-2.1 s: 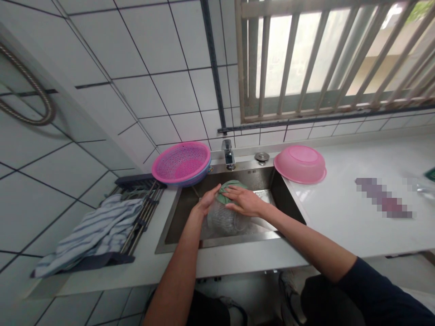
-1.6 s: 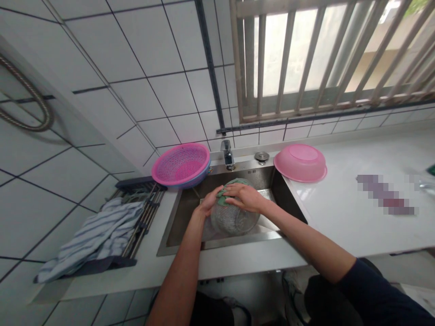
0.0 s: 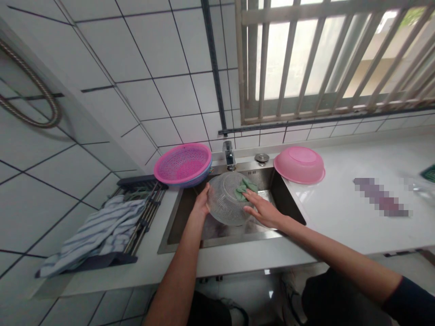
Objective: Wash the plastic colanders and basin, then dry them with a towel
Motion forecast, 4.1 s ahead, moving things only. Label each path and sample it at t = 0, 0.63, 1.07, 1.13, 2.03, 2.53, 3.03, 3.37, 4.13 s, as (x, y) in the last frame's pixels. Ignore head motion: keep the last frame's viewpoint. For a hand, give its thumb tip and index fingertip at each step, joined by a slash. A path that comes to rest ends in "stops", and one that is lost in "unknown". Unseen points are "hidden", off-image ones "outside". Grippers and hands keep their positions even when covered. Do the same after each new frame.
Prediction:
translucent white plastic colander: (231, 199) (232, 200) (231, 204) (230, 205) (164, 136) (175, 150) (182, 161) stops
green scouring cloth: (245, 189) (233, 191) (257, 182) (258, 183) (260, 185) (257, 182) (257, 185) (264, 179) hidden
left hand: (211, 181)/(217, 185) (217, 182)/(220, 188) (225, 189)/(224, 192) (227, 190)/(225, 193) (166, 145)/(164, 143) unknown
right hand: (244, 209)/(240, 194) (240, 197)/(234, 194) (258, 180)/(260, 181) (258, 180)/(260, 181) (260, 178)/(260, 180) (254, 182)/(253, 183) (255, 184)/(255, 180) (261, 177)/(263, 180) (251, 173)/(258, 184)

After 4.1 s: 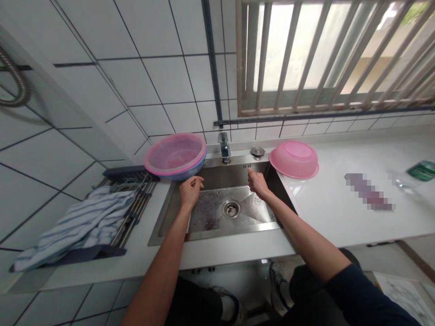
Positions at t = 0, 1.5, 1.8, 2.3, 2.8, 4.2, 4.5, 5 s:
green scouring cloth: hidden hidden (280, 178) (269, 173) (250, 174) (251, 174) (246, 180) (242, 181)
light pink plastic basin: (294, 159) (295, 160) (292, 169) (255, 185) (229, 190) (235, 200) (240, 204) (233, 204)
right hand: (246, 167)/(253, 178) (280, 172)/(278, 173) (282, 180)/(282, 181) (264, 178)/(266, 178) (245, 177)/(247, 178) (247, 181)/(249, 182) (246, 185)/(248, 186) (236, 188)/(238, 184)

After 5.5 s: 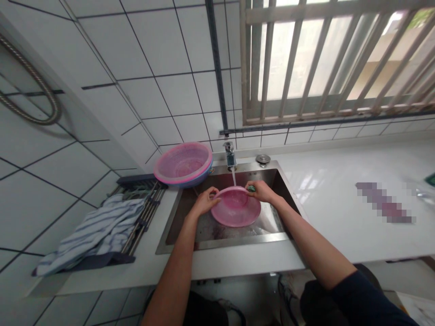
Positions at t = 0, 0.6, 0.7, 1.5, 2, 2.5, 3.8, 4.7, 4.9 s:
green scouring cloth: (251, 188) (250, 187) (251, 187) (248, 164) (230, 165) (252, 177) (260, 203) (267, 208) (262, 202)
light pink plastic basin: (236, 206) (233, 203) (236, 201) (234, 203) (234, 205) (234, 206) (247, 212) (241, 183) (239, 199)
left hand: (221, 200)/(219, 195) (220, 195)/(216, 194) (222, 197)/(218, 194) (225, 198)/(224, 195) (225, 199)/(224, 196) (226, 199)/(225, 195) (237, 211)/(238, 191) (239, 198)/(237, 174) (229, 188)/(228, 180)
right hand: (247, 194)/(245, 192) (246, 193)/(246, 190) (245, 192)/(244, 189) (244, 164)/(238, 152) (230, 165)/(221, 150) (245, 173)/(241, 176) (256, 200)/(257, 198) (264, 207)/(261, 203) (258, 197)/(259, 195)

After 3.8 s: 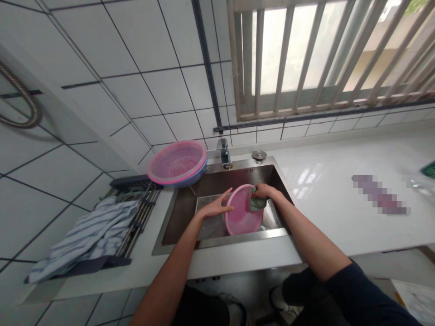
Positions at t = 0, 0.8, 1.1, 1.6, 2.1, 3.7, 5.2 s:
green scouring cloth: (257, 200) (264, 205) (259, 200) (226, 201) (223, 196) (226, 187) (225, 201)
light pink plastic basin: (244, 210) (236, 181) (235, 198) (243, 193) (244, 196) (247, 196) (246, 193)
left hand: (233, 210)/(234, 190) (234, 197)/(232, 173) (224, 187)/(224, 179) (222, 187)/(228, 185) (221, 187)/(228, 185) (222, 180)/(231, 183) (219, 180)/(231, 182)
right hand: (253, 198)/(254, 196) (261, 204)/(258, 200) (255, 195)/(256, 193) (219, 192)/(222, 194) (221, 187)/(223, 189) (224, 186)/(227, 189) (219, 198)/(225, 200)

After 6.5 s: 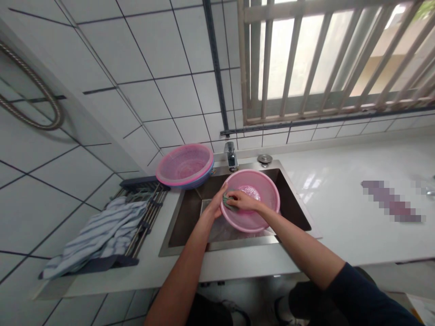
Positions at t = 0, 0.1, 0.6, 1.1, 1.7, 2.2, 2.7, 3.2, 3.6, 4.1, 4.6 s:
green scouring cloth: (229, 201) (229, 202) (229, 202) (233, 199) (240, 186) (242, 184) (241, 188) (232, 199) (231, 205) stops
right hand: (225, 201)/(229, 203) (225, 201)/(228, 203) (226, 198)/(230, 200) (229, 194)/(231, 196) (237, 182)/(238, 185) (241, 180)/(242, 182) (240, 181)/(240, 183) (230, 193)/(230, 195) (226, 204)/(230, 205) (227, 201)/(231, 202) (229, 199)/(232, 202)

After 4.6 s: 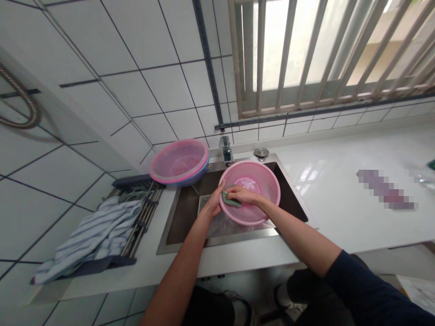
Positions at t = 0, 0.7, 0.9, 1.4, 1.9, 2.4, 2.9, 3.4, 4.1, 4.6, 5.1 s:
green scouring cloth: (230, 198) (234, 189) (233, 190) (232, 188) (233, 186) (231, 192) (233, 190) (234, 187) (236, 182) (231, 199) (227, 200)
left hand: (227, 181)/(237, 184) (230, 181)/(237, 181) (229, 180)/(237, 181) (229, 180)/(237, 180) (228, 180)/(236, 179) (226, 180)/(236, 180) (228, 181)/(237, 181) (228, 179)/(234, 178) (234, 188)/(233, 181) (223, 178)/(235, 183) (222, 179)/(234, 183)
right hand: (226, 195)/(229, 197) (232, 182)/(232, 186) (230, 185)/(232, 189) (230, 184)/(232, 187) (231, 182)/(231, 185) (228, 188)/(230, 190) (230, 186)/(231, 188) (230, 184)/(232, 187) (235, 177)/(236, 180) (223, 200)/(227, 200) (222, 196)/(225, 198)

